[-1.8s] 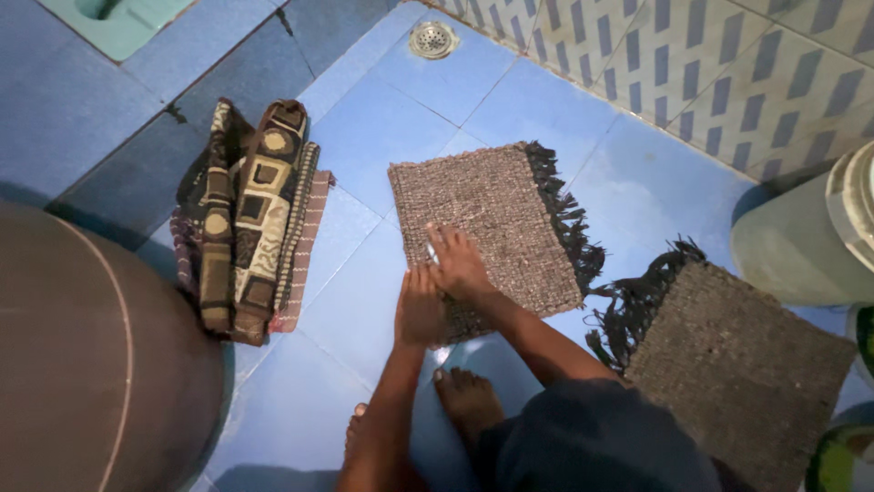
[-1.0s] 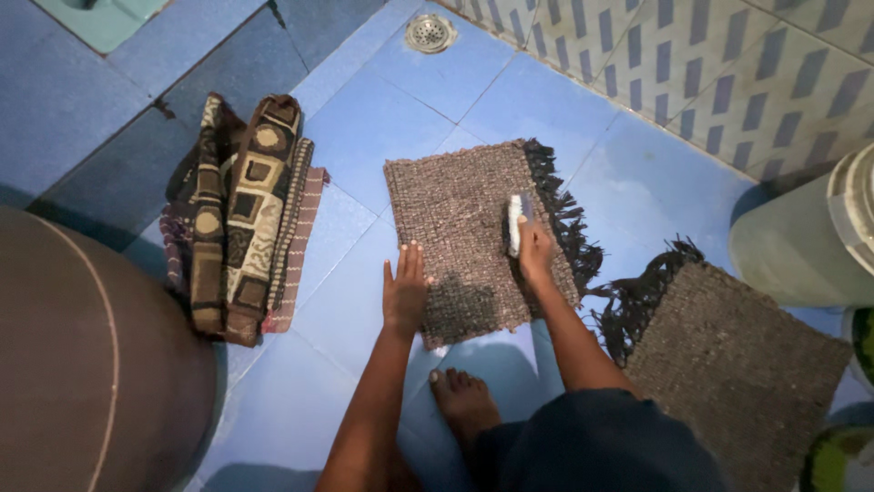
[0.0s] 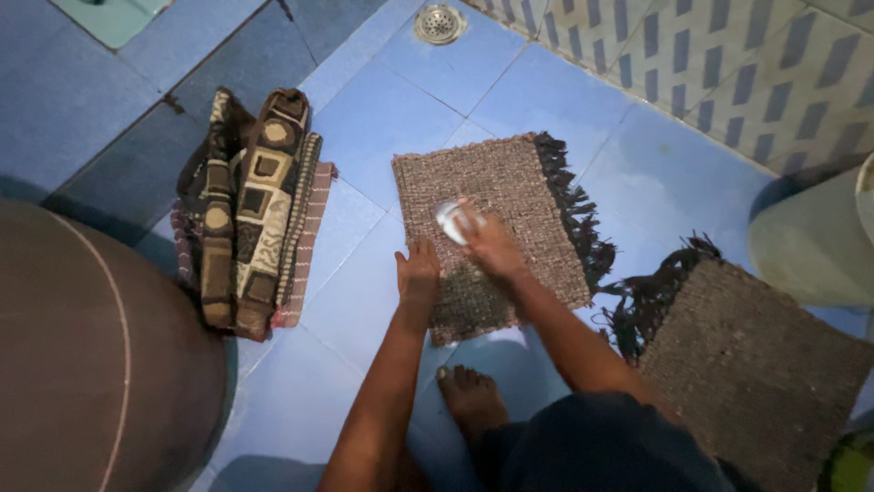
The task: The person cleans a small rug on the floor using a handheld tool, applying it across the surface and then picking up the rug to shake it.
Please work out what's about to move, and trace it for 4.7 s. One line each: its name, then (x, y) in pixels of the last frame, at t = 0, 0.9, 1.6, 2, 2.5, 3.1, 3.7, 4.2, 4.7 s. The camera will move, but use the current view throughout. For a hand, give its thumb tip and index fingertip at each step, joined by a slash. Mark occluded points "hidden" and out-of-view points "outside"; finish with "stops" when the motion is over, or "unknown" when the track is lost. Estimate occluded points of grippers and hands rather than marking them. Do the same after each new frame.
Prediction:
pinkish-brown woven rug with black fringe: (489, 234) (489, 234) (489, 234) (489, 234) (489, 234) (494, 240) (481, 229) (505, 224) (510, 243)
small oval white scrub brush: (457, 224) (473, 205) (488, 181) (484, 163) (604, 193) (699, 330) stops
left hand: (430, 269)/(425, 242) (434, 263)/(426, 236) (440, 267)/(425, 244) (439, 249)/(433, 211) (439, 265)/(424, 226) (445, 293)/(417, 289) (416, 242)/(408, 252) (502, 212)/(496, 198) (448, 271)/(408, 261)
right hand: (470, 240)/(461, 221) (475, 220)/(476, 209) (485, 195)/(489, 184) (477, 184)/(486, 156) (587, 206)/(603, 183) (633, 317)/(656, 295) (441, 291)/(435, 255) (566, 246)/(559, 236) (604, 268)/(595, 268)

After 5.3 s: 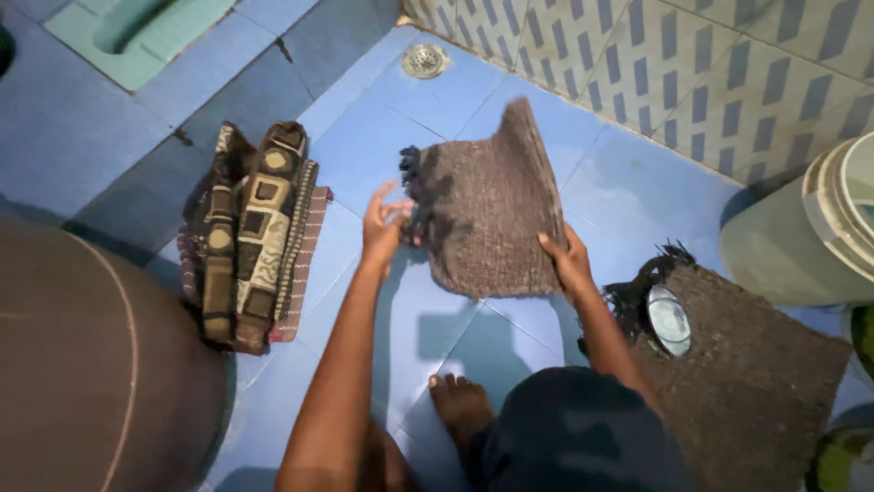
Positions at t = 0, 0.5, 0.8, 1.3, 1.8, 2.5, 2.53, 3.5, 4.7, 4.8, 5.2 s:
pinkish-brown woven rug with black fringe: (492, 216) (492, 234) (494, 256) (495, 255) (492, 226) (493, 229) (496, 230) (495, 227) (483, 238) stops
small oval white scrub brush: (668, 320) (668, 320) (668, 320) (627, 293) (482, 255) (562, 260) (560, 259) (478, 280) (480, 238) (487, 236) (486, 231)
left hand: (406, 221)/(393, 192) (437, 291)/(420, 279) (425, 314)/(414, 317) (450, 309)/(434, 279) (448, 302)/(430, 269) (458, 319)/(440, 265) (457, 319)/(441, 266) (470, 307)/(452, 283) (449, 296)/(441, 269) (450, 299)/(439, 269) (445, 291)/(437, 272)
right hand: (540, 240)/(547, 223) (550, 268)/(568, 256) (595, 290)/(624, 274) (598, 301)/(621, 274) (472, 274)/(473, 242) (540, 254)/(562, 242) (537, 258)/(556, 242) (499, 284)/(504, 255) (487, 250)/(494, 219) stops

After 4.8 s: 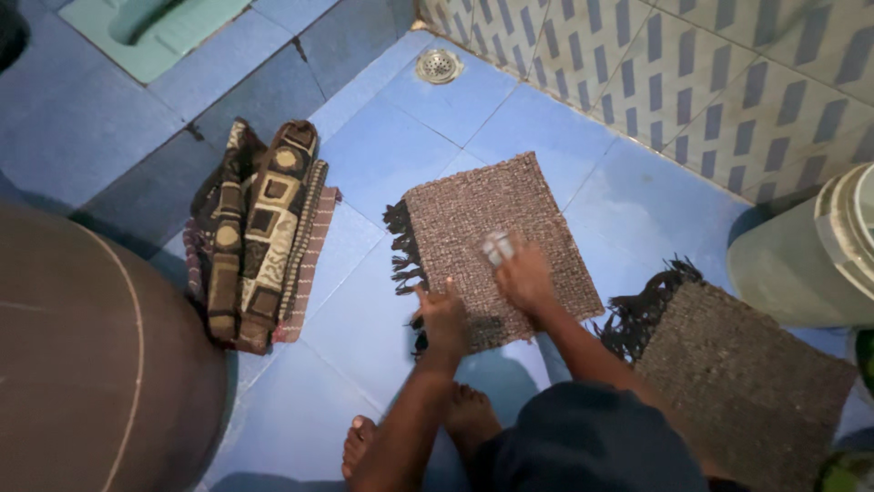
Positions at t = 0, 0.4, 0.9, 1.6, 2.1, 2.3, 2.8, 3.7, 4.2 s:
small oval white scrub brush: (500, 251) (498, 245) (542, 231) (494, 236) (498, 224) (563, 203) (538, 202) (555, 174) (608, 209)
left hand: (455, 312)/(446, 281) (451, 303)/(443, 283) (460, 320)/(447, 284) (468, 323)/(448, 291) (460, 303)/(447, 287) (451, 287)/(444, 266) (441, 314)/(426, 241) (445, 311)/(432, 239) (447, 309)/(431, 243)
right hand: (502, 268)/(498, 240) (498, 262)/(500, 235) (523, 243)/(539, 214) (498, 246)/(493, 225) (493, 239)/(503, 203) (539, 211)/(559, 188) (523, 213)/(536, 192) (538, 189)/(551, 165) (585, 221)/(601, 203)

